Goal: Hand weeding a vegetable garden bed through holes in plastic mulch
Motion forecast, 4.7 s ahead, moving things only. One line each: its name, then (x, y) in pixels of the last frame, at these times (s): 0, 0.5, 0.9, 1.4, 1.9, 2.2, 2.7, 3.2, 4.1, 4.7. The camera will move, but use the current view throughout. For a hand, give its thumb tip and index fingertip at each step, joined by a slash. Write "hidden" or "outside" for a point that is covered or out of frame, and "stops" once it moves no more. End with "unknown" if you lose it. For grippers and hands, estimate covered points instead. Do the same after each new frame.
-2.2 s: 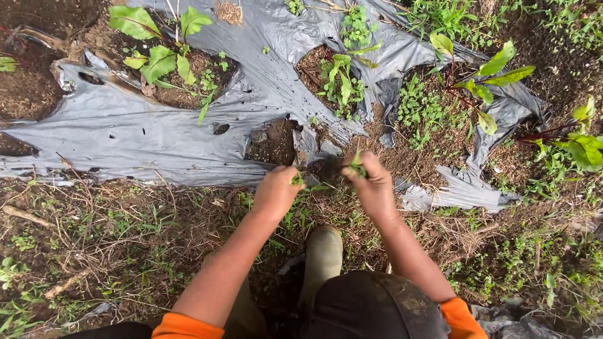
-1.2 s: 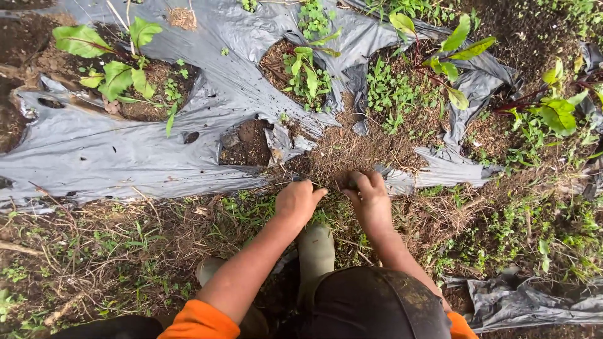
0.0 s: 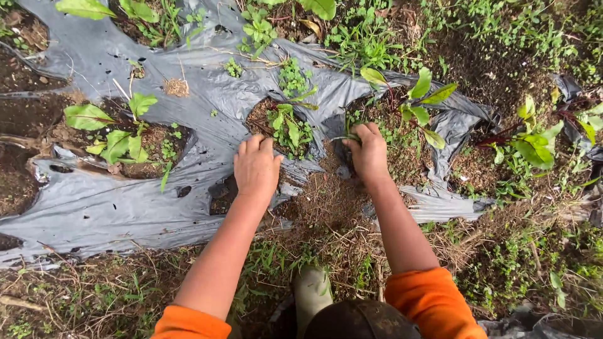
clump of small-leaved weeds: (297, 143) (297, 143) (297, 143) (281, 142) (276, 125) (274, 116) (271, 143) (367, 144) hidden hidden
small weed tuft with soil: (352, 130) (400, 183) hidden hidden hidden hidden hidden hidden hidden hidden
left hand: (280, 159)/(270, 144) (267, 126)/(270, 108) (266, 106)/(261, 106) (266, 102)/(256, 102) (260, 97)/(251, 105) (259, 95)/(250, 101) (258, 97)/(251, 104) (292, 154)/(293, 145) (283, 142)/(285, 123) (271, 123)/(255, 96)
right hand: (343, 143)/(351, 135) (383, 190)/(382, 189) (311, 155)/(310, 138) (285, 148)/(286, 139) (282, 123)/(278, 117) (282, 122)/(280, 111) (273, 147)/(271, 135) (353, 147)/(351, 142) (292, 102)/(297, 74) (286, 86)/(291, 72)

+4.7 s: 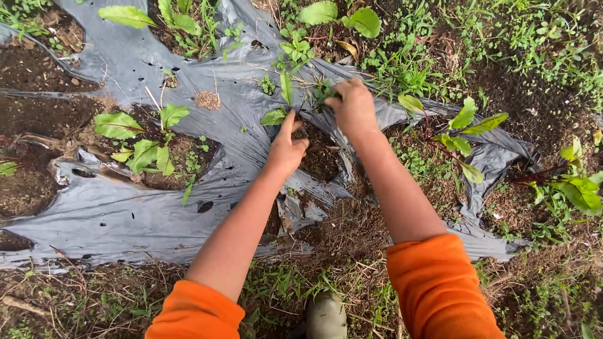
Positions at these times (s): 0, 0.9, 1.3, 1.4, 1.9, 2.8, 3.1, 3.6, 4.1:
left hand: (306, 141)/(291, 111) (313, 108)/(309, 106) (302, 119)/(300, 107) (299, 123)/(297, 109) (297, 130)/(292, 112) (296, 135)/(289, 114) (298, 136)/(292, 114) (292, 137)/(285, 117) (289, 168)/(291, 134)
right hand: (323, 103)/(330, 89) (327, 148)/(327, 132) (310, 72)/(323, 69) (312, 68)/(322, 69) (315, 83)/(318, 87) (311, 119)/(313, 114) (312, 126)/(312, 123) (327, 129)/(332, 122) (336, 108)/(337, 114)

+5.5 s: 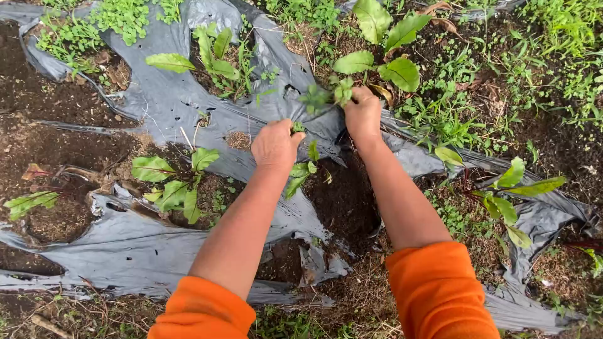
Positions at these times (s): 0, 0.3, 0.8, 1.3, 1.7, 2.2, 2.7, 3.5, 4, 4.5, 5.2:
leafy pale green weed bunch: (330, 94) (335, 82) (330, 83) (404, 117) (363, 183) (369, 184) (325, 188) (313, 218) (270, 178) (222, 188) (215, 210)
small green weed sprig: (298, 127) (300, 129) (293, 124) (285, 124) (301, 131) (256, 145) (289, 191) (238, 224) (200, 248) (44, 325) hidden
left hand: (301, 137)/(292, 130) (304, 134)/(294, 126) (293, 126)/(287, 126) (281, 123)/(279, 123) (302, 136)/(294, 131) (261, 149)/(260, 145) (290, 187)/(291, 178) (220, 205)/(220, 197) (206, 249)/(206, 237) (59, 329)/(68, 314) (187, 204)/(186, 202)
right hand: (339, 94)/(342, 91) (346, 80)/(344, 74) (325, 97)/(334, 95) (388, 135)/(386, 116) (371, 190)/(369, 177) (373, 185)/(371, 175) (334, 194)/(331, 190) (328, 213)/(319, 204) (284, 179)/(284, 169) (232, 185)/(228, 182) (231, 210)/(219, 204)

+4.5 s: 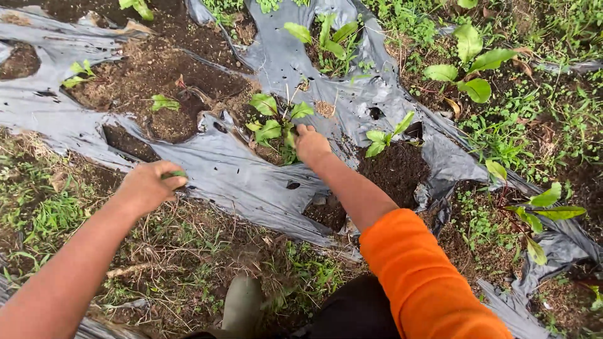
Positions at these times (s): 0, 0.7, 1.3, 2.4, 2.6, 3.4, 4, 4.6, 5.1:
leafy pale green weed bunch: (291, 143) (285, 157) (309, 143) (325, 115) (295, 108) (326, 85) (159, 258) hidden hidden
left hand: (182, 183)/(186, 177) (265, 144)/(264, 143) (283, 150)/(282, 141) (257, 111)/(261, 111) (250, 124)/(253, 118) (260, 138)/(262, 132) (139, 208)/(135, 195) (264, 133)/(266, 122) (271, 126)/(276, 107)
right hand: (301, 143)/(297, 141) (298, 161)/(289, 153) (315, 148)/(312, 145) (320, 122)/(325, 121) (302, 108)/(300, 107) (303, 96)/(309, 92) (248, 169)/(241, 170) (307, 148)/(318, 133) (311, 137)/(320, 130)

